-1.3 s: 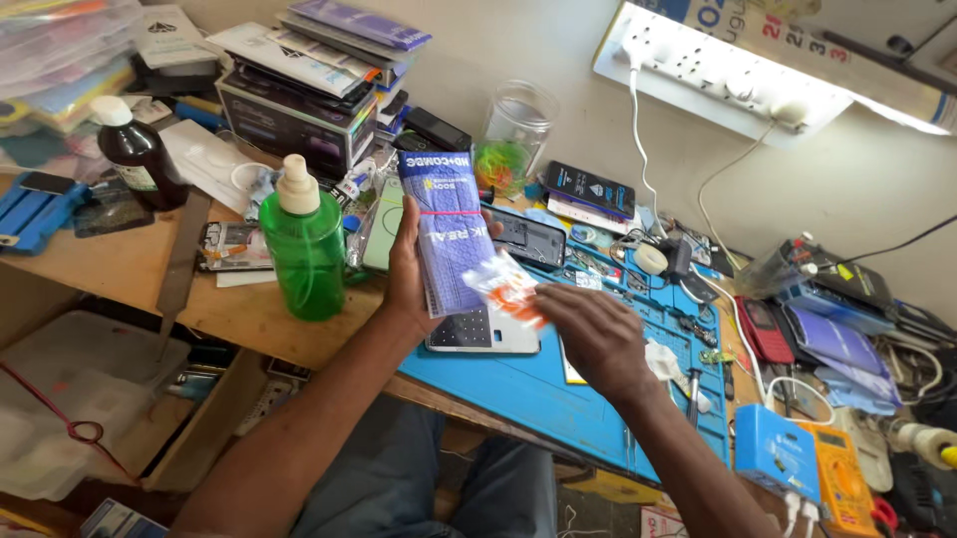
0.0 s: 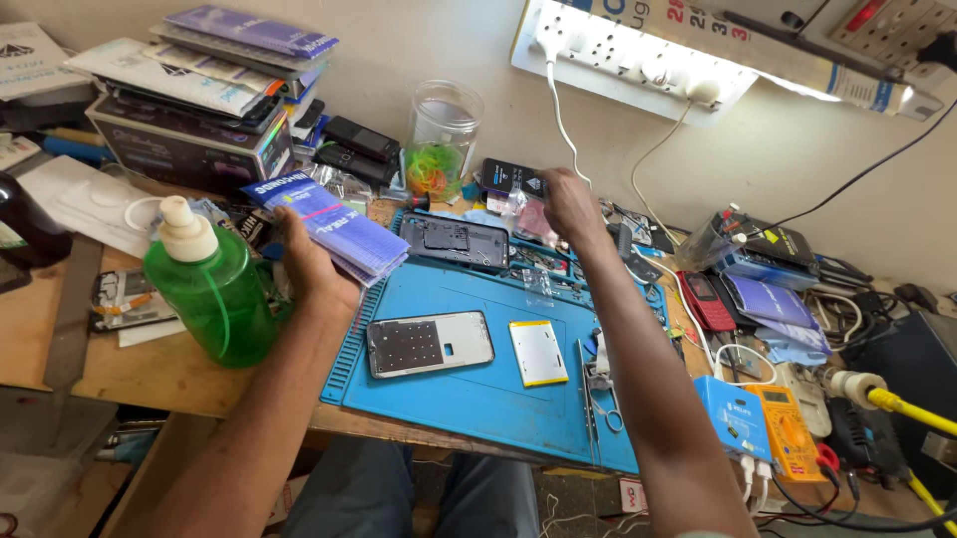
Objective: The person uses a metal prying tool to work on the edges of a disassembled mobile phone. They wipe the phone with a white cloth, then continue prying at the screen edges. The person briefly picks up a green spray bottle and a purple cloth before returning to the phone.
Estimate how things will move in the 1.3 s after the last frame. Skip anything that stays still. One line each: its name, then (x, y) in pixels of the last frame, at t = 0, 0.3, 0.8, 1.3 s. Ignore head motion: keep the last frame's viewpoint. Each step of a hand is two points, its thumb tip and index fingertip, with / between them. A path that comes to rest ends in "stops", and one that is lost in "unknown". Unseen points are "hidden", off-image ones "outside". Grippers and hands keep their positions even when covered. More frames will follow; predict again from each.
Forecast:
bundle of purple screen protector packs: (329, 224) (299, 224) stops
blue-backed smartphone: (516, 179) (506, 176) (513, 182) (632, 346)
left hand: (280, 208)/(308, 190) (277, 216)/(230, 207) (405, 225)/(384, 178) (516, 259)/(556, 247)
right hand: (549, 189)/(537, 172) (521, 194)/(553, 174) (548, 188)/(551, 174) (611, 324)/(612, 318)

